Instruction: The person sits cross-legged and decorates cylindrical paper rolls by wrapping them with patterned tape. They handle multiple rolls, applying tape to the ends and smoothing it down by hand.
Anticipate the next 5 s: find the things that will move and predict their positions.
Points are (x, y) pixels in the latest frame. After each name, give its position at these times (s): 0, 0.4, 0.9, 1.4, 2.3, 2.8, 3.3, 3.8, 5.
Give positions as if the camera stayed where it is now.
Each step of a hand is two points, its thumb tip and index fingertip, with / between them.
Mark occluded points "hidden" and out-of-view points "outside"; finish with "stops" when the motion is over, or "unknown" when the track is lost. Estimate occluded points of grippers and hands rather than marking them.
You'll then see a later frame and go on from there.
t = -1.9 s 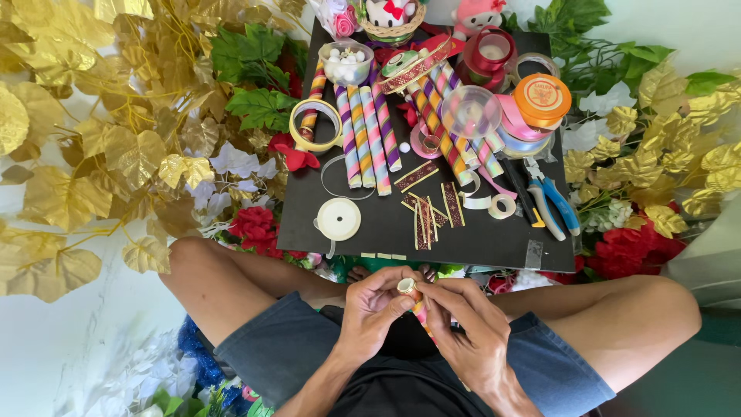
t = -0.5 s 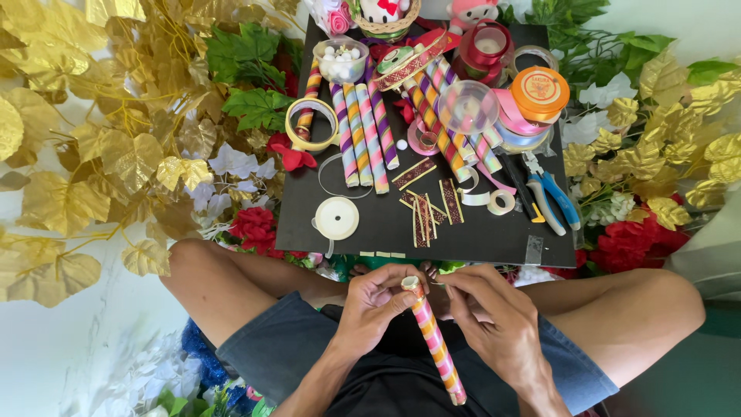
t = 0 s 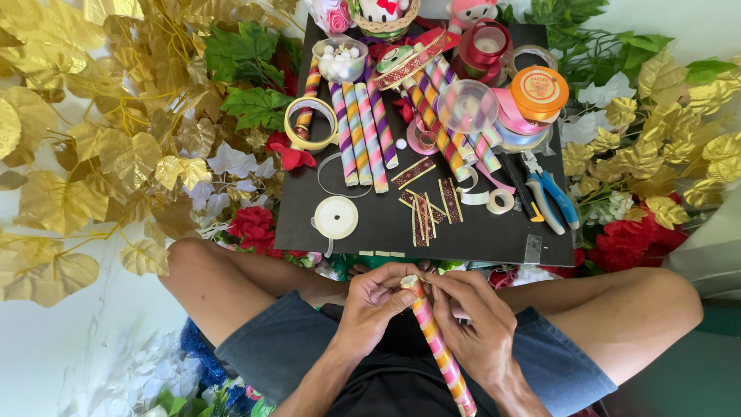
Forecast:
pink and orange striped paper roll: (440, 346) (438, 346) (435, 347) (434, 350) (434, 348) (433, 342) (437, 343) (445, 333) (441, 328)
left hand: (415, 294)/(423, 276) (414, 295)/(422, 276) (416, 295)/(422, 277) (415, 295)/(420, 279) (411, 289)/(416, 272) (403, 280)/(408, 267) (408, 284)/(415, 265) (420, 280)/(425, 266) (420, 271)/(438, 271)
right hand: (434, 287)/(430, 275) (429, 291)/(424, 277) (427, 292)/(424, 282) (427, 295)/(421, 283) (431, 295)/(418, 278) (433, 305)/(412, 275) (445, 321)/(422, 262) (480, 305)/(458, 250) (457, 297)/(409, 299)

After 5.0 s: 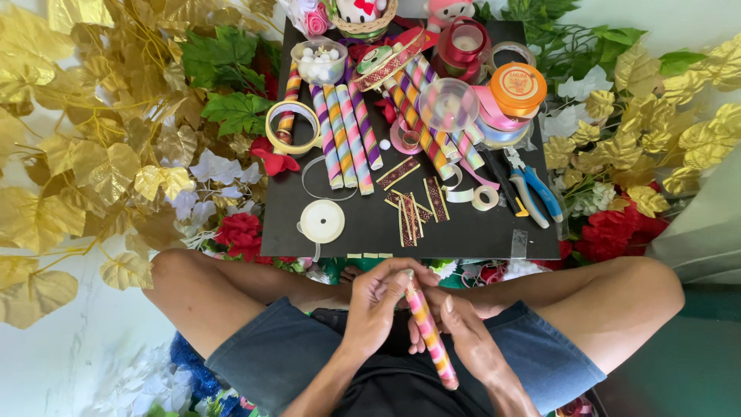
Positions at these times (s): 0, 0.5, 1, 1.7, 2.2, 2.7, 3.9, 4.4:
pink and orange striped paper roll: (430, 330) (424, 318) (399, 284) (446, 117) (379, 232) (371, 238) (389, 238) (385, 241)
purple and orange striped paper roll: (430, 118) (430, 118) (430, 118) (430, 118) (430, 118) (430, 118) (451, 105) (427, 98)
left hand: (407, 273)/(425, 273) (394, 262)/(410, 251) (343, 229)/(368, 197) (344, 265)/(370, 259) (386, 229)/(399, 227) (375, 233)/(388, 236) (395, 234)/(403, 239) (390, 234)/(400, 240)
right hand: (444, 298)/(398, 301) (434, 298)/(400, 315) (418, 302)/(400, 321) (439, 151)/(445, 159) (387, 259)/(384, 264) (431, 179)/(452, 168) (472, 133)/(484, 120) (429, 150)/(445, 138)

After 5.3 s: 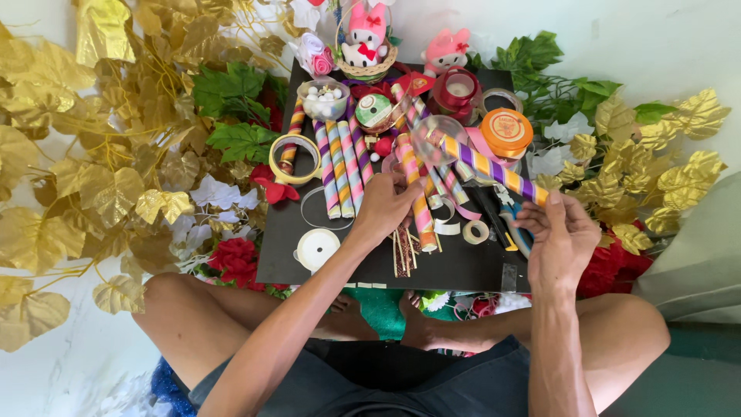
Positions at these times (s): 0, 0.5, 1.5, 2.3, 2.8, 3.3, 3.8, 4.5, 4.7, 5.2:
pink and orange striped paper roll: (416, 192) (427, 153) (385, 149) stops
purple and orange striped paper roll: (489, 168) (510, 176) (281, 294) (291, 324) (308, 243) (332, 222) (329, 225) (328, 226) (328, 226) (327, 233)
red and gold patterned ribbon ring: hidden hidden hidden hidden (383, 175) (419, 241) (413, 247) (413, 249) (410, 250) (397, 251)
left hand: (420, 185)/(416, 197) (433, 140)/(426, 153) (272, 243)/(294, 251) (315, 263)/(330, 264) (261, 203)/(279, 190) (278, 200)/(289, 185) (275, 204)/(286, 185) (274, 206)/(284, 188) (277, 207)/(286, 188) (282, 210)/(286, 191)
right hand: (555, 195)/(544, 197) (572, 207)/(557, 212) (403, 232)/(395, 239) (373, 141)/(368, 131) (373, 195)/(379, 161) (414, 254)/(413, 230) (409, 267)/(414, 232) (412, 269)/(415, 234) (407, 270)/(410, 235) (396, 273)/(399, 238)

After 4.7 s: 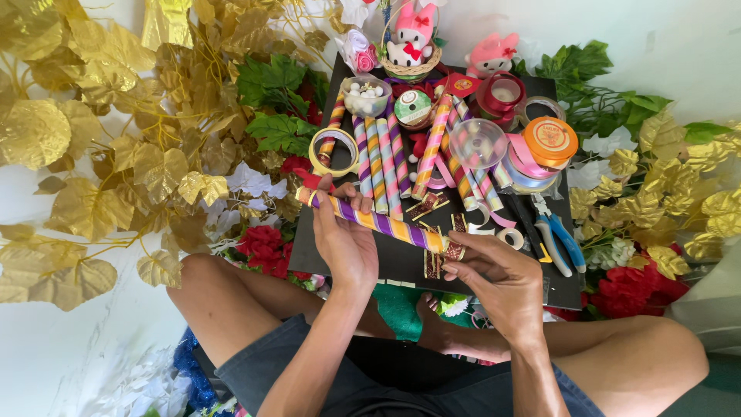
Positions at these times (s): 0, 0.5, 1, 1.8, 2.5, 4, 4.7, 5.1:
purple and orange striped paper roll: (373, 220) (376, 227) (376, 228) (411, 293) (419, 274) (407, 310) (400, 303) (404, 303)
red and gold patterned ribbon ring: (454, 250) (441, 251) (438, 251) (415, 240) (421, 263) (403, 258) (371, 246) (344, 291)
red and gold patterned ribbon ring: hidden hidden hidden (480, 259) (460, 269) (454, 284) (460, 310) (501, 330)
left hand: (323, 197)/(333, 180) (328, 201)/(333, 182) (328, 202)/(335, 186) (453, 270)/(454, 265) (455, 274)/(450, 274) (442, 292)/(443, 284) (410, 257)/(419, 257) (419, 332)/(420, 258)
right hand: (449, 270)/(455, 236) (438, 272)/(444, 238) (433, 264)/(436, 235) (474, 267)/(493, 245) (465, 282)/(471, 272) (481, 295)/(459, 261) (453, 310)/(450, 309) (487, 330)/(477, 329)

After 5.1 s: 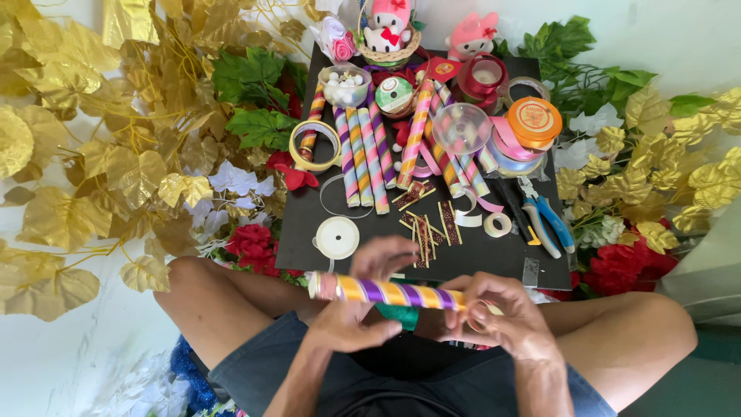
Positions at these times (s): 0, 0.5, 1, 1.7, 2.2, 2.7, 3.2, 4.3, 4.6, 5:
purple and orange striped paper roll: (388, 293) (413, 342) (421, 321) (429, 310) (443, 289) (447, 280) (447, 288) (411, 312) stops
red and gold patterned ribbon ring: (325, 285) (366, 391) (372, 360) hidden hidden hidden hidden (350, 331) (344, 324) (345, 333)
red and gold patterned ribbon ring: (486, 314) (491, 312) (490, 267) (475, 270) (471, 271) (466, 264) (462, 274) (474, 293) stops
left hand: (403, 322)/(400, 247) (452, 316)/(467, 286) (460, 292)/(477, 276) (468, 288)/(462, 291) (473, 282)/(465, 268) (468, 278)/(463, 280) (469, 285)/(459, 286) (475, 309)/(464, 292) (466, 310)/(456, 293) (463, 308)/(456, 291)
right hand: (473, 315)/(463, 314) (488, 296)/(479, 308) (489, 261)/(490, 260) (471, 258)/(481, 264) (468, 259)/(467, 264) (497, 265)/(489, 255) (475, 288)/(480, 276) (485, 303)/(484, 271) (481, 306)/(471, 277) (480, 300)/(469, 277)

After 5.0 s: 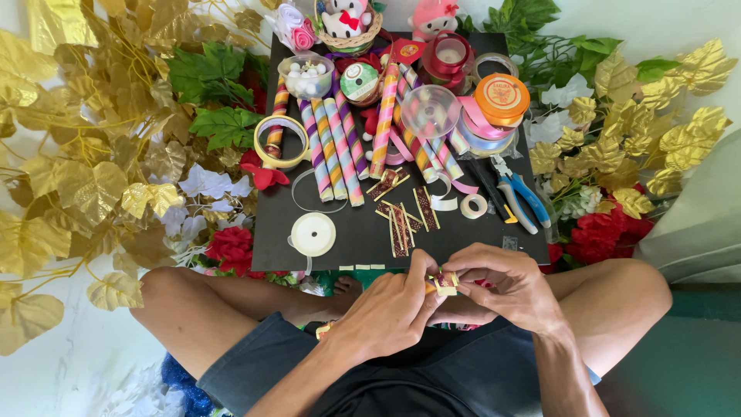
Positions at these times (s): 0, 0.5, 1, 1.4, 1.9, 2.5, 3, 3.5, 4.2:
purple and orange striped paper roll: (388, 308) (412, 301) (381, 295) (380, 294) (378, 298) (381, 299) (381, 305) (375, 297) (369, 296)
red and gold patterned ribbon ring: (324, 332) (321, 320) (319, 308) (315, 304) (311, 304) (316, 308) (314, 312) (306, 305) (298, 305)
red and gold patterned ribbon ring: (447, 284) (442, 291) (442, 283) (444, 285) (446, 292) (446, 291) (446, 300) (443, 287) (439, 283)
left hand: (442, 295)/(434, 279) (436, 297)/(426, 293) (441, 289)/(435, 277) (434, 290)/(430, 279) (432, 294)/(436, 283) (437, 294)/(437, 284) (441, 300)/(433, 301) (434, 295)/(427, 288) (431, 295)/(429, 284)
right hand: (457, 286)/(445, 264) (451, 302)/(441, 275) (447, 293)/(438, 272) (449, 287)/(441, 274) (450, 291)/(443, 280) (454, 293)/(445, 284) (454, 317)/(445, 289) (447, 304)/(443, 283) (440, 298)/(439, 279)

